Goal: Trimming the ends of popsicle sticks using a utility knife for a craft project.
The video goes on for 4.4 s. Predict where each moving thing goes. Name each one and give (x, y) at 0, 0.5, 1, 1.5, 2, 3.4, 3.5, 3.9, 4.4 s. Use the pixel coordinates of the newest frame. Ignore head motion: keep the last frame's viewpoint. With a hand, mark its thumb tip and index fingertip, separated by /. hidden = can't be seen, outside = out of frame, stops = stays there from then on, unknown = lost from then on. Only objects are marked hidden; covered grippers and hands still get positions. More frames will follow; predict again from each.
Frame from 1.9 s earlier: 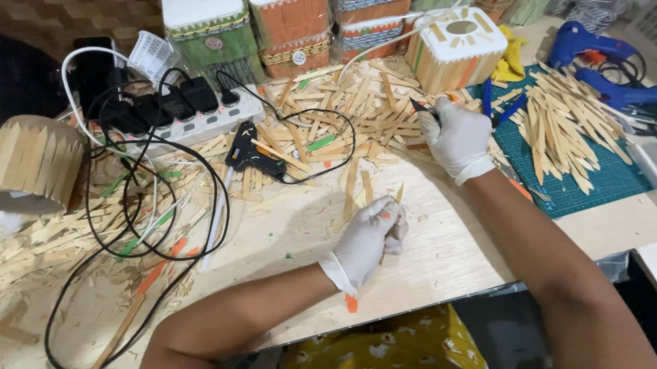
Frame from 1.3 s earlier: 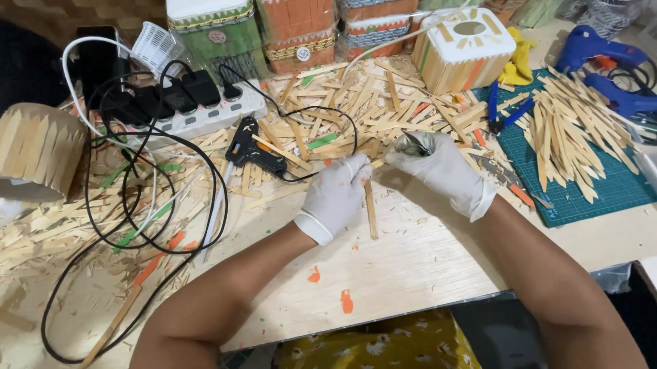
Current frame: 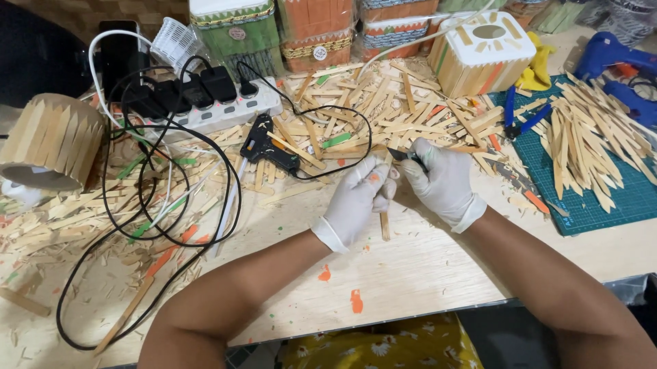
utility knife with dark blade: (414, 158) (413, 161) (412, 164) (449, 115) (431, 152) (414, 170) (412, 167) (456, 123) (453, 142)
wooden popsicle stick: (384, 176) (388, 184) (391, 187) (412, 222) (383, 178) (390, 195) (389, 195) (404, 204) (393, 177)
left hand: (385, 167)/(397, 174) (389, 171)/(395, 178) (390, 182)/(391, 188) (404, 225)/(411, 238) (379, 167)/(396, 174) (393, 182)/(396, 192) (392, 182)/(393, 194) (408, 199)/(410, 214) (395, 178)/(399, 175)
right hand: (401, 163)/(416, 163) (399, 167)/(417, 167) (395, 171)/(419, 160) (437, 111)/(452, 123) (417, 159)/(430, 156) (396, 181)/(418, 168) (395, 179)/(420, 165) (443, 127)/(457, 129) (403, 148)/(413, 145)

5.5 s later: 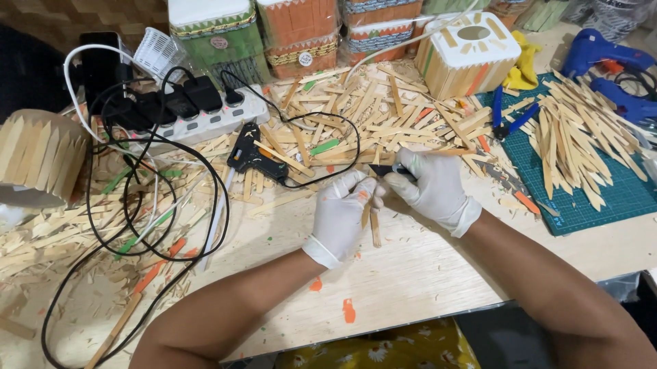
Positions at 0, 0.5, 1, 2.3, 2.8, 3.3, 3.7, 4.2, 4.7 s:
utility knife with dark blade: (401, 170) (401, 173) (407, 182) (412, 176) (449, 123) (410, 180) (409, 178) (442, 128) (443, 138)
wooden popsicle stick: (369, 199) (370, 205) (376, 213) (379, 208) (398, 220) (379, 208) (379, 215) (379, 184) (386, 185)
left hand: (376, 179)/(382, 183) (378, 187)/(384, 189) (383, 194)/(389, 204) (390, 196)/(393, 191) (406, 218)/(413, 224) (386, 197)/(393, 203) (389, 198)/(397, 200) (384, 186)/(385, 181) (373, 174)/(368, 174)
right hand: (385, 174)/(403, 175) (383, 180)/(407, 176) (389, 190)/(411, 179) (397, 186)/(415, 174) (438, 125)/(446, 135) (393, 191)/(412, 185) (392, 190)/(411, 173) (420, 125)/(418, 151) (394, 148)/(403, 145)

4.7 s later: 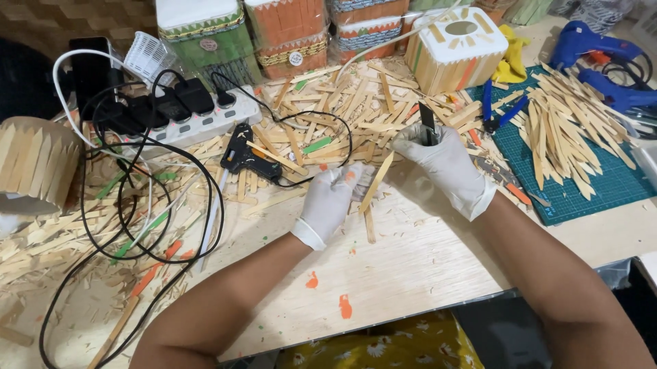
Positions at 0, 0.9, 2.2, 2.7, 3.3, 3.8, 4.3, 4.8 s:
utility knife with dark blade: (431, 133) (431, 130) (559, 75) (551, 74) (529, 81) (506, 85) (502, 83) (428, 127)
wooden popsicle stick: (377, 181) (388, 152) hidden hidden hidden hidden hidden hidden
wooden popsicle stick: hidden hidden hidden hidden hidden hidden (331, 50) (343, 148)
left hand: (365, 171)/(360, 171) (375, 182)/(368, 163) unknown
right hand: (383, 145)/(393, 141) (389, 142)/(397, 131) (547, 68)/(552, 82) (540, 69)/(546, 88) (520, 81)/(527, 99) (495, 82)/(509, 96) (482, 78)/(493, 89) (418, 110)/(412, 134)

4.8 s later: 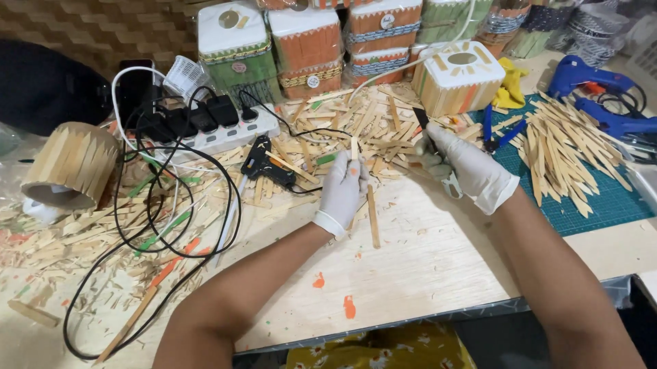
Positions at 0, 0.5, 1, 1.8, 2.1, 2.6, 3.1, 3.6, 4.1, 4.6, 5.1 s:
utility knife with dark blade: (433, 144) (426, 149) (402, 153) (397, 168) (395, 173) (392, 172) (414, 156) (399, 170) (398, 173) stops
wooden popsicle stick: (355, 160) (360, 163) (361, 166) (373, 186) (372, 195) (370, 197) (369, 172) (373, 194) (374, 194) stops
left hand: (357, 160)/(365, 162) (360, 161)/(369, 164) (362, 162)/(371, 169) (374, 174)/(378, 180) (377, 182)/(376, 189) (373, 189)/(371, 193) (367, 170)/(377, 178) (377, 178)/(383, 178) (379, 177)/(384, 184) (382, 179)/(387, 187) (383, 182)/(386, 189)
right hand: (424, 127)/(418, 149) (414, 158)/(410, 155) (396, 158)/(402, 166) (384, 172)/(401, 172) (381, 175)/(402, 171) (380, 178)/(403, 170) (401, 160)/(416, 160) (385, 175)/(408, 172) stops

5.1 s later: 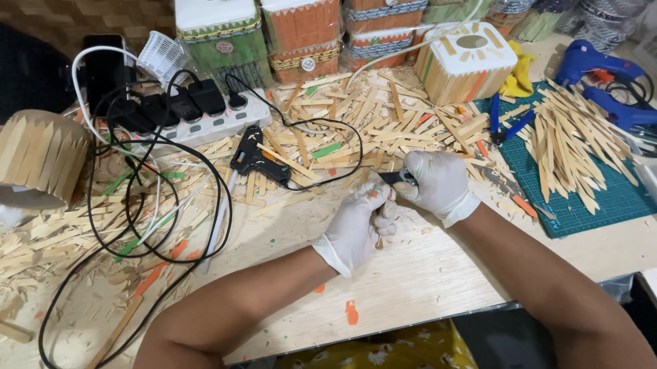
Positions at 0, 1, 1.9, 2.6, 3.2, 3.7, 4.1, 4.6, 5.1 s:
utility knife with dark blade: (407, 177) (414, 168) (426, 162) (413, 170) (414, 166) (427, 160) (438, 155) (442, 152) (415, 163)
wooden popsicle stick: (382, 205) (380, 189) (380, 181) (379, 191) (382, 196) (383, 173) (380, 175) (360, 147) (357, 160)
left hand: (389, 187)/(392, 195) (385, 178)/(391, 187) (380, 175)/(392, 179) (391, 182)/(394, 181) (390, 181)/(395, 185) (387, 175)/(383, 170) (385, 177)/(382, 162) (352, 150)/(347, 143) (358, 155)/(367, 165)
right hand: (392, 182)/(414, 176) (403, 177)/(417, 173) (416, 167)/(429, 164) (401, 180)/(420, 172) (399, 173)/(422, 163) (437, 131)/(430, 150) (399, 161)/(405, 155) (400, 153)/(408, 155) (412, 145)/(413, 161)

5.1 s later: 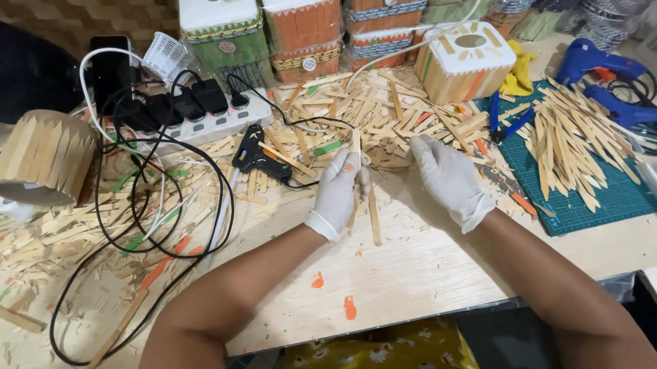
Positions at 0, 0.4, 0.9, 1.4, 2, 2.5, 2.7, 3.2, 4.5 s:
utility knife with dark blade: (414, 161) (397, 169) (400, 170) (400, 174) (396, 168) (422, 152) (435, 145) (436, 152) (398, 164)
wooden popsicle stick: (356, 158) (366, 180) (373, 190) (378, 199) (370, 200) (372, 181) (361, 170) (362, 172) (364, 178)
left hand: (357, 154)/(366, 163) (365, 167)/(371, 177) (376, 178)/(380, 188) (379, 186)/(380, 197) (376, 189)/(374, 197) (371, 184)/(372, 195) (362, 174)/(367, 185) (363, 173)/(371, 184) (365, 165)/(368, 172)
right hand: (410, 144)/(412, 159) (387, 172)/(399, 174) (388, 173)/(405, 174) (387, 180)/(408, 172) (385, 180)/(408, 163) (436, 125)/(443, 142) (440, 117)/(430, 157) (438, 122)/(420, 154) (389, 172)/(408, 167)

